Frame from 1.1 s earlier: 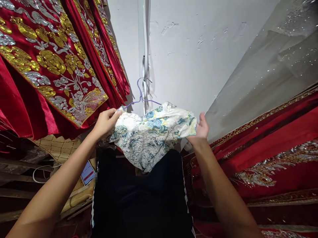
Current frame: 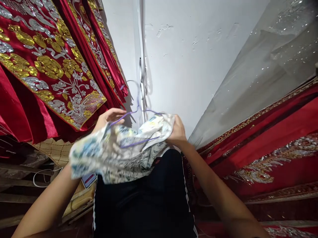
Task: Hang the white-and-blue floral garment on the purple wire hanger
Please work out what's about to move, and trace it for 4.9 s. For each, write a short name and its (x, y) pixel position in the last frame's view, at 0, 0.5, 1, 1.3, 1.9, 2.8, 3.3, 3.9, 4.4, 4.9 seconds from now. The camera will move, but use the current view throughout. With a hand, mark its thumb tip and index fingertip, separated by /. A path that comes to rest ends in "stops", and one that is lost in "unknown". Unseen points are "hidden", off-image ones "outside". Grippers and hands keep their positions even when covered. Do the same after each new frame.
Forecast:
white-and-blue floral garment: (124, 149) (141, 133) (135, 138) (139, 134) (139, 137) (138, 134) (152, 140) (147, 159) (139, 148) (143, 145)
purple wire hanger: (137, 119) (141, 108) (144, 108) stops
left hand: (124, 123)/(124, 117) (130, 142)/(128, 138) (126, 156)/(126, 155) (136, 157)/(129, 150) (143, 155)/(144, 158) (98, 119)/(101, 121) (141, 137)/(141, 138) (143, 148)/(147, 150) (116, 145)/(113, 146) (117, 131)/(118, 132)

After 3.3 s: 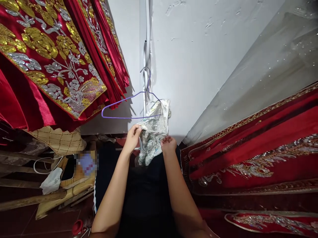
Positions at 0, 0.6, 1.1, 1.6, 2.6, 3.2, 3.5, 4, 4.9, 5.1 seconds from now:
white-and-blue floral garment: (153, 132) (148, 150) (140, 139) (144, 136) (154, 132) (152, 126) (155, 122) (149, 129) (120, 146) (134, 138)
purple wire hanger: (139, 102) (139, 102) (139, 102) (139, 102) (153, 99) (151, 95) (161, 77) (155, 85) (110, 127) (125, 103)
left hand: (142, 128)/(142, 130) (144, 139)/(148, 141) (117, 135)/(113, 136) (118, 121)/(119, 123) (126, 101)/(129, 99) (119, 103)/(121, 102) (120, 90)/(121, 86) (138, 94)/(140, 88) (114, 120)/(115, 112) (116, 98)/(115, 90)
right hand: (171, 133)/(171, 136) (151, 136)/(150, 133) (159, 120)/(159, 121) (164, 123)/(160, 121) (186, 117)/(186, 112) (198, 103)/(179, 107) (198, 101)/(187, 106) (176, 116)/(169, 116) (160, 129)/(157, 120) (167, 106)/(163, 109)

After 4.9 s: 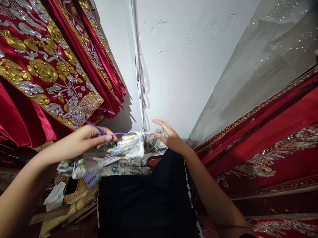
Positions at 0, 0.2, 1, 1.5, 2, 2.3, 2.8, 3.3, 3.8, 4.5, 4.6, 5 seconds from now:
white-and-blue floral garment: (117, 155) (131, 146) (146, 135) (147, 131) (145, 131) (145, 131) (144, 130) (146, 133) (143, 136) (152, 137) (150, 139) (135, 154)
purple wire hanger: (105, 138) (117, 115) (137, 108) (137, 108) (137, 108) (137, 108) (137, 108) (137, 108) (137, 108) (144, 109) (144, 109) (141, 109)
left hand: (109, 131)/(111, 123) (110, 110)/(110, 103) (146, 141)/(146, 137) (140, 151)/(143, 149) (141, 151)/(144, 149) (143, 151)/(144, 147) (142, 147)/(139, 139) (144, 110)/(135, 104) (140, 116)/(130, 117) (126, 113)/(126, 110) unknown
right hand: (156, 135)/(153, 126) (160, 113)/(158, 115) (186, 110)/(180, 113) (143, 153)/(143, 152) (143, 152)/(142, 154) (144, 152)/(146, 156) (144, 154)/(145, 157) (150, 146)/(151, 148) (139, 112)/(141, 116) (194, 133)/(194, 139) (185, 135)/(185, 138) (157, 136)/(157, 132)

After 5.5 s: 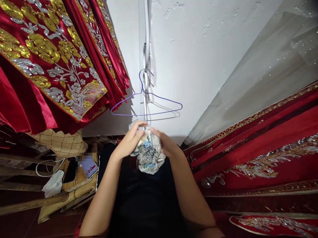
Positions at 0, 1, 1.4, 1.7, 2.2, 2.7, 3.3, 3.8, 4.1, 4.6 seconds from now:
white-and-blue floral garment: (149, 152) (142, 137) (142, 137) (140, 140) (153, 133) (154, 129) (142, 134) (115, 176) (135, 133) (146, 127)
purple wire hanger: (145, 102) (145, 102) (145, 102) (148, 102) (146, 101) (143, 99) (122, 98) (125, 137) (154, 102) (147, 101)
left hand: (143, 130)/(150, 127) (114, 120)/(114, 123) (116, 121)/(114, 122) (119, 109)/(122, 106) (116, 105)/(119, 106) (120, 103)/(120, 103) (126, 98)/(124, 99) (148, 124)/(150, 134) unknown
right hand: (150, 128)/(143, 133) (161, 120)/(160, 122) (161, 122)/(160, 124) (161, 127)/(155, 125) (182, 116)/(184, 118) (182, 103)/(167, 110) (170, 111)/(148, 113) (144, 133)/(146, 113) (171, 121)/(178, 102) (162, 120)/(169, 97)

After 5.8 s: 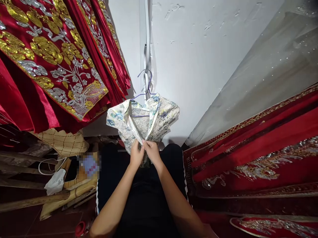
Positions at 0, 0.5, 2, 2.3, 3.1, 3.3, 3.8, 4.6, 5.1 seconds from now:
white-and-blue floral garment: (143, 124) (145, 125) (146, 128) (145, 129) (150, 126) (155, 130) (149, 149) (144, 137) (148, 136)
left hand: (143, 146)/(144, 143) (143, 146)/(143, 148) (148, 112)/(148, 113) (147, 110)/(147, 111) (122, 129)/(122, 133) (141, 131)/(141, 134) (145, 130)/(148, 129) (119, 131)/(117, 137) (121, 120)/(116, 127)
right hand: (144, 141)/(145, 149) (143, 143)/(144, 145) (150, 113)/(150, 118) (147, 111)/(149, 118) (150, 129)/(150, 133) (173, 130)/(172, 134) unknown

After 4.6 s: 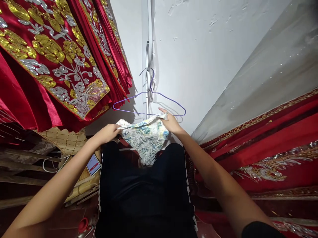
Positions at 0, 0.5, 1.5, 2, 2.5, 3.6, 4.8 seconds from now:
white-and-blue floral garment: (146, 137) (150, 136) (154, 131) (153, 128) (169, 123) (149, 122) (145, 123)
purple wire hanger: (150, 102) (150, 102) (152, 99) (149, 99) (168, 79) (142, 86) (145, 101)
left hand: (121, 130)/(119, 136) (123, 120)/(118, 126) (127, 103)/(132, 99) (126, 103)/(125, 99) (138, 91)/(144, 90) (123, 110)/(125, 105) (149, 143)/(152, 136)
right hand: (160, 120)/(158, 114) (169, 116)/(174, 121) (183, 118)/(184, 113) (186, 108)/(179, 111) (202, 126)/(193, 124) (188, 89)/(181, 85) (148, 143)/(149, 145)

